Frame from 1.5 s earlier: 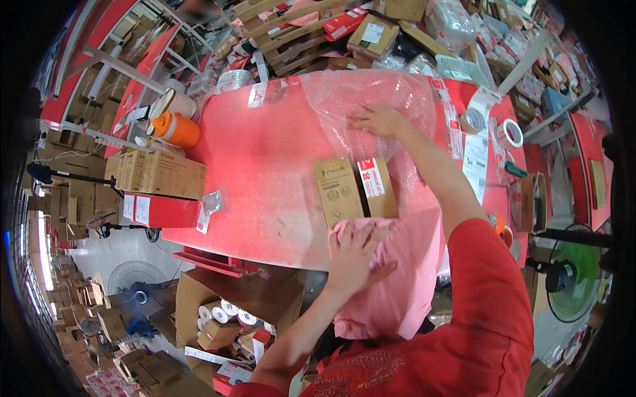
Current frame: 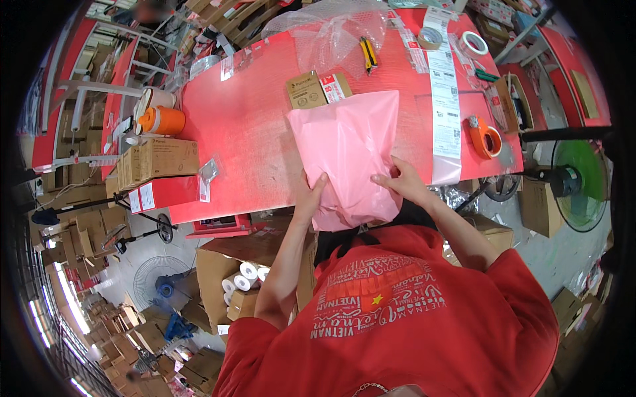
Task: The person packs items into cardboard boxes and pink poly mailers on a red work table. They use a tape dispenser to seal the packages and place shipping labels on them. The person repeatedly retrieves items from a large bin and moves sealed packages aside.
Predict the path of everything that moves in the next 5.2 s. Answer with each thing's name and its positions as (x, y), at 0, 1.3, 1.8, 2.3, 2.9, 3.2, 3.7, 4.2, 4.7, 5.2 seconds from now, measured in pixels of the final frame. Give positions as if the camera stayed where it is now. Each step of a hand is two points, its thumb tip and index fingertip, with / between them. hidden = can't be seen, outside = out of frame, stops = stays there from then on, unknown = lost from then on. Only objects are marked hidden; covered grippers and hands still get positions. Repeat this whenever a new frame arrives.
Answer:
pink poly mailer: (348, 161) (355, 180) (362, 183) (366, 181) (358, 181) (354, 180) (344, 182) (375, 201) (375, 201) (369, 203)
taped pair of brown cardboard boxes: (318, 91) (326, 111) (332, 111) stops
orange tape dispenser: (484, 139) (484, 139) (481, 132) (375, 270) (377, 245) (384, 243) (403, 231) (429, 270) (440, 258) (390, 257)
left hand: (328, 177)/(312, 162) (323, 212)/(319, 200) (338, 208)/(341, 195) (373, 227)/(373, 237) (352, 158)/(365, 134) (348, 158)/(363, 126) (334, 161)/(350, 120) (403, 200)/(407, 193) (438, 172)/(425, 172) (381, 150)/(387, 142)
right hand: (375, 183)/(380, 169) (391, 198)/(394, 182) (473, 141)/(483, 138) (369, 283)/(384, 264) (369, 252)/(374, 236) (385, 236)/(390, 221) (398, 228)/(389, 218) (432, 276)/(441, 255) (432, 259)/(446, 246) (388, 255)/(390, 239)

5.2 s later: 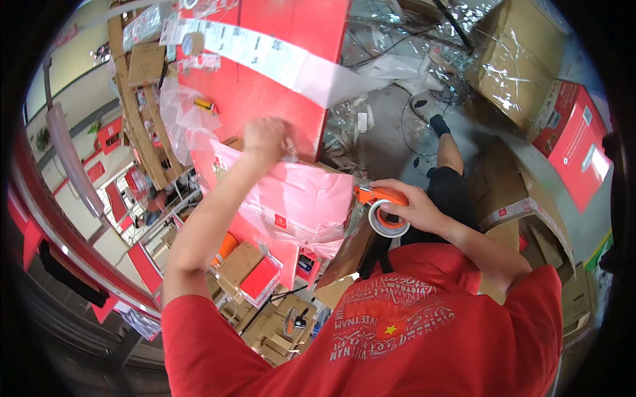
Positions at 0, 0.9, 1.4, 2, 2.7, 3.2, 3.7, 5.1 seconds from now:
pink poly mailer: (293, 203) (279, 198) (262, 201) (333, 167) (298, 170) (289, 182) (283, 202) (278, 253)
orange tape dispenser: (386, 208) (325, 247) (309, 242) (357, 147) (264, 277) (285, 236) hidden (244, 253)
left hand: (278, 141)/(276, 129) (296, 212)/(280, 172) (307, 236)/(325, 224) (327, 219)/(331, 214) (281, 193)/(267, 174) (291, 187)/(272, 167) (296, 201)/(276, 182) (262, 248)/(269, 251)
right hand: (384, 207)/(375, 186) (341, 243)/(340, 233) (356, 234)/(316, 222) (382, 138)/(354, 125) (290, 263)/(282, 277) (327, 225)/(314, 227) (388, 170)/(385, 168) (261, 233)/(258, 234)

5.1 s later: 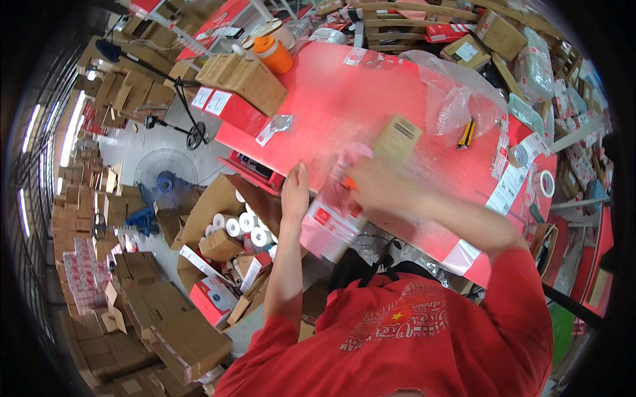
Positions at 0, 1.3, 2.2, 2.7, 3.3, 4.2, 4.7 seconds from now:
pink poly mailer: (334, 206) (353, 168) (352, 140) (389, 184) (394, 188) (394, 191) (396, 186)
taped pair of brown cardboard boxes: (395, 144) (429, 152) (416, 174) (364, 255) stops
orange tape dispenser: (349, 184) (376, 198) (371, 240) (406, 266) (383, 283) (301, 239) (352, 259)
left hand: (328, 173)/(309, 164) (353, 189)/(354, 138) (324, 153)/(356, 125) (342, 214)/(345, 205) (328, 240)/(330, 244) (386, 211)/(417, 198) (397, 220)/(421, 199)
right hand: (360, 195)/(352, 180) (370, 188)/(377, 175) (377, 243)/(379, 216) (410, 276)/(420, 261) (381, 290)/(388, 266) (315, 237)/(303, 228) (358, 271)/(359, 254)

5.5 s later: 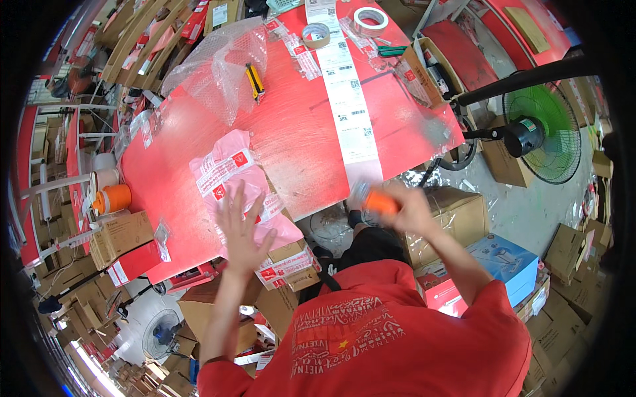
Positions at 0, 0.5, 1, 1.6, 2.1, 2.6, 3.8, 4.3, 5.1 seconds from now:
orange tape dispenser: (378, 200) (405, 118) stops
strip of shipping labels: (346, 97) (347, 95) (355, 97) (360, 97) (342, 82) stops
white shipping label: hidden hidden hidden (386, 171) (262, 72) (236, 204) hidden hidden hidden
long brown cardboard box: hidden hidden hidden hidden hidden hidden (383, 304) (383, 304) (400, 360)
left hand: (276, 228)/(266, 195) (350, 202)/(350, 195) (382, 208)/(377, 198) (396, 200)/(398, 193) (371, 233)/(356, 222) (240, 209)/(209, 202) (292, 247)/(299, 234) (321, 262)/(323, 247) (355, 330)/(379, 320)
right hand: (379, 211)/(371, 189) (365, 199)/(366, 186) (399, 188)/(391, 172) (402, 195)/(396, 186) (290, 117)/(286, 94) (281, 211)/(292, 186) (371, 338)/(369, 338) (377, 308)/(378, 310) (389, 345)/(397, 345)

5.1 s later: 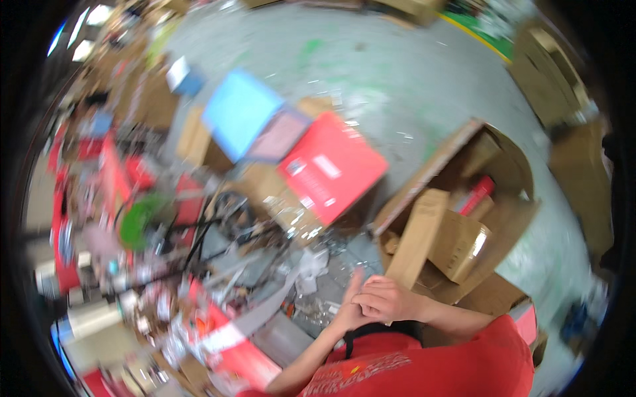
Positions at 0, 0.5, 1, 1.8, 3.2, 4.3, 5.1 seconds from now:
orange tape dispenser: (204, 324) (204, 324) (204, 324) (204, 324) (308, 348) (280, 381) (275, 340)
long brown cardboard box: (416, 241) (387, 281) (363, 292) (275, 379) (278, 373) (271, 386) (284, 379)
left hand: (377, 315)/(366, 284) (326, 341)/(319, 334) (357, 327)/(327, 308) (278, 370)/(270, 376) (285, 361)/(273, 371) (281, 373)/(288, 370) (303, 373)/(285, 375)
right hand: (368, 294)/(363, 285) (396, 285)/(400, 259) (369, 297)/(378, 276) (268, 363)/(254, 357) (321, 343)/(309, 344) (302, 368)/(284, 379) (287, 332)/(278, 330)

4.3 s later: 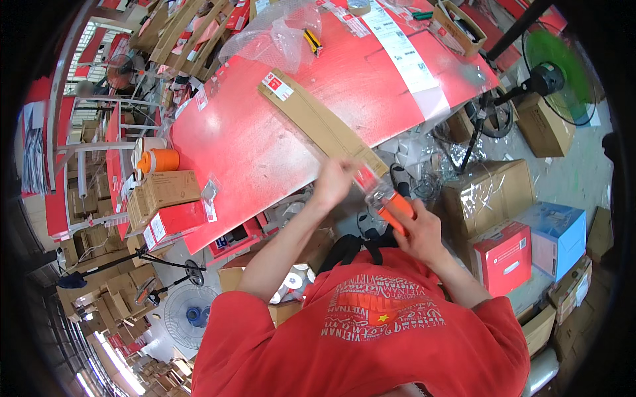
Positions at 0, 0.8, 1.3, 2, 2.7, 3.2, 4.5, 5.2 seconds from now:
orange tape dispenser: (392, 206) (420, 178) (449, 59) (449, 59) (449, 59) (449, 59) (449, 59) (405, 173)
long brown cardboard box: (322, 129) (319, 140) (321, 133) (321, 133) (321, 133) (310, 150) hidden hidden
white shipping label: hidden hidden hidden (417, 27) (337, 154) (328, 166) hidden hidden
slim red and white box: hidden hidden hidden hidden hidden hidden (334, 138) (349, 121)
left hand: (360, 163)/(358, 169) (335, 176)/(331, 147) (413, 134)/(415, 135) (432, 135)/(431, 125) (316, 168)/(310, 169) (322, 153)/(296, 169) (300, 101)/(280, 96) (381, 143)/(381, 163)
right hand: (395, 227)/(385, 202) (422, 191)/(420, 174) (431, 120)/(426, 110) (424, 1)/outside (375, 154)/(370, 154) (365, 182)/(348, 155) (375, 147)/(370, 129) (406, 189)/(414, 161)

